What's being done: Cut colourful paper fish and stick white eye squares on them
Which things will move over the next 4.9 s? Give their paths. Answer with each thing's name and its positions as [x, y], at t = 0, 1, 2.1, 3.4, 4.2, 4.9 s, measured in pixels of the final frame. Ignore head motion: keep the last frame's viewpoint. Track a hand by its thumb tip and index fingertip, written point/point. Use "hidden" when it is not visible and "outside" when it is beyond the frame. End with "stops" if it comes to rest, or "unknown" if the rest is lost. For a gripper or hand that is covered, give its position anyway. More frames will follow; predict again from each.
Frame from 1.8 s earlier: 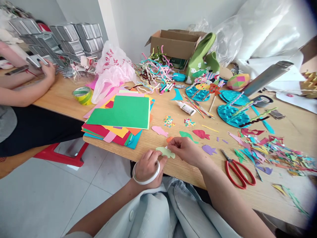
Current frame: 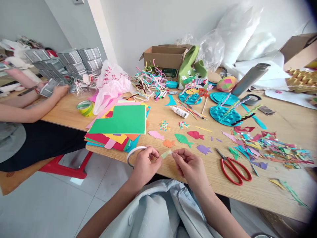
white tape roll: [137, 156] [158, 151] [160, 149] [162, 151] [152, 150] [139, 145]
pale green paper fish: [166, 154] [173, 149] [175, 149] [175, 147] [173, 150] [159, 147]
left hand: [159, 158]/[158, 159] [174, 148]/[168, 142] [176, 149]/[170, 144] [175, 148]/[170, 148] [168, 147]/[163, 140] [148, 143]/[143, 130]
right hand: [172, 152]/[173, 156] [178, 150]/[176, 156] [180, 150]/[178, 155] [186, 146]/[180, 155] [178, 151]/[178, 143] [171, 164]/[161, 160]

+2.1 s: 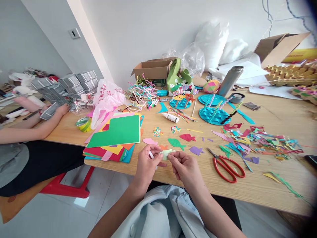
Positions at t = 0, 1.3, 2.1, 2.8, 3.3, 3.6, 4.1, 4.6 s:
white tape roll: [151, 155] [153, 157] [143, 156] [130, 153] [158, 159] [168, 171] [172, 174] [176, 168]
pale green paper fish: [166, 154] [167, 152] [166, 155] [153, 154] stops
left hand: [165, 153]/[160, 149] [164, 153]/[160, 153] [157, 152]/[153, 146] [137, 150]/[134, 139] [162, 168]/[157, 144] [177, 185]/[173, 152] [182, 190]/[184, 159] [183, 173]/[182, 170]
right hand: [168, 153]/[169, 159] [172, 149]/[171, 159] [167, 155]/[167, 147] [165, 169]/[155, 166] [200, 180]/[195, 181] [187, 168]/[185, 170] [186, 171]/[188, 180] [197, 173]/[193, 176]

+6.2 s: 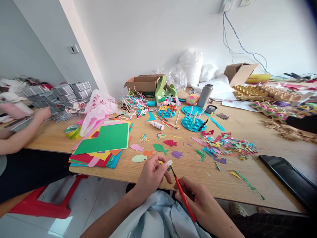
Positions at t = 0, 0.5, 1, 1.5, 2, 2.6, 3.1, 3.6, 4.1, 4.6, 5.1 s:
white tape roll: [163, 165] [164, 166] [164, 166] [155, 160] [156, 155] [150, 152] [151, 154] [149, 155] [143, 154] [137, 162] [141, 168]
yellow paper fish: [165, 163] [165, 163] [165, 163] [165, 163] [165, 163] [165, 163] [165, 163] [165, 163] [165, 163] [163, 166] [163, 174]
red-handled scissors: [182, 194] [182, 192] [184, 193] [188, 183] [181, 187] [189, 186] [202, 181] stops
left hand: [168, 162]/[167, 164] [169, 164]/[167, 165] [169, 164]/[168, 166] [163, 158]/[159, 151] [168, 164]/[160, 142] [161, 157]/[152, 142] [163, 157]/[153, 143] [161, 158]/[151, 144] [153, 157]/[138, 138] [150, 170]/[145, 148] [150, 180]/[153, 162]
right hand: [174, 190]/[177, 198] [173, 190]/[178, 198] [174, 190]/[186, 199] [185, 181]/[192, 187] [178, 186]/[183, 187] [189, 183]/[194, 189] [175, 167]/[174, 169] [162, 161]/[164, 166] [181, 158]/[182, 159] [172, 173]/[169, 172] [173, 180]/[169, 179]

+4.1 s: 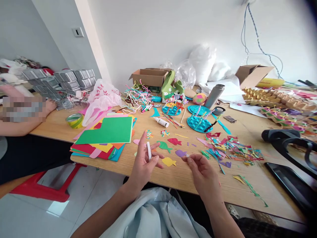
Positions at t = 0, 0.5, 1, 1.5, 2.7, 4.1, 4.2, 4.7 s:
white tape roll: [149, 151] [142, 158] [146, 164] [153, 170] [155, 172] [156, 159] stops
yellow paper fish: [168, 161] [168, 164] [168, 172] [166, 180] [167, 179] [170, 167] stops
left hand: [160, 155]/[144, 133] [154, 167]/[151, 144] [154, 177]/[160, 160] [159, 186]/[166, 169] [158, 181]/[159, 162] [170, 164]/[163, 143] stops
right hand: [188, 158]/[188, 159] [176, 172]/[173, 170] [177, 179]/[173, 178] [175, 186]/[172, 183] [183, 175]/[182, 175] [177, 168]/[177, 173] [176, 167]/[176, 172] [175, 165]/[175, 170]

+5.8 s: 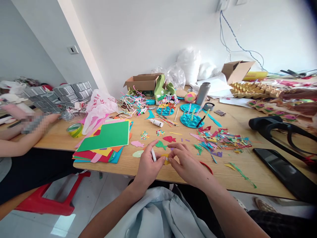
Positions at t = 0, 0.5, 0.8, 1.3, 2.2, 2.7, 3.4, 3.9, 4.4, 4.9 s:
white tape roll: [154, 155] [152, 155] [146, 152] [148, 155] [151, 157] [156, 162] [154, 153] [159, 154] [162, 157] [163, 159]
yellow paper fish: [166, 161] [164, 155] [162, 154] [160, 150] [160, 161] stops
red-handled scissors: [206, 167] [206, 167] [206, 167] [206, 167] [206, 167] [206, 167] [193, 168] [194, 167] [186, 178] [184, 178]
left hand: [166, 157]/[158, 141] [165, 156]/[157, 141] [160, 152]/[150, 139] [161, 151]/[150, 137] [156, 166]/[148, 143] unknown
right hand: [170, 157]/[170, 163] [168, 154]/[167, 161] [173, 148]/[172, 153] [163, 150]/[165, 156] [160, 152]/[156, 152] [160, 151]/[161, 156] [191, 163]/[190, 161] [196, 168]/[194, 167] [177, 176]/[186, 180] [174, 177]/[181, 182]

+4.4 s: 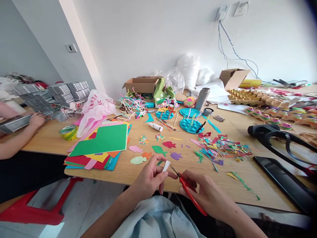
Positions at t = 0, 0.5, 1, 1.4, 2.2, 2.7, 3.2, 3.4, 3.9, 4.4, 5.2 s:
white tape roll: [163, 167] [164, 169] [163, 169] [163, 169] [164, 165] [157, 154] [155, 150] [156, 151] [158, 154] [158, 152] [159, 138]
red-handled scissors: [188, 190] [187, 190] [186, 189] [187, 190] [188, 184] [185, 184] [184, 198] [198, 185] [200, 186] [200, 191] [200, 191]
left hand: [171, 170]/[167, 164] [171, 172]/[169, 165] [172, 172]/[169, 166] [172, 172]/[169, 166] [170, 170]/[168, 159] [170, 166]/[166, 167] [169, 164]/[166, 165] [170, 162]/[167, 163] [171, 165]/[168, 166] [172, 169]/[171, 170] [171, 146]/[171, 133]
right hand: [178, 188]/[188, 192] [175, 189]/[183, 194] [175, 188]/[183, 195] [175, 187]/[182, 194] [179, 181]/[191, 188] [180, 180]/[186, 182] [184, 191]/[189, 194] [196, 182]/[201, 185] [201, 177]/[198, 176] [175, 164]/[176, 172] [182, 152]/[180, 146]

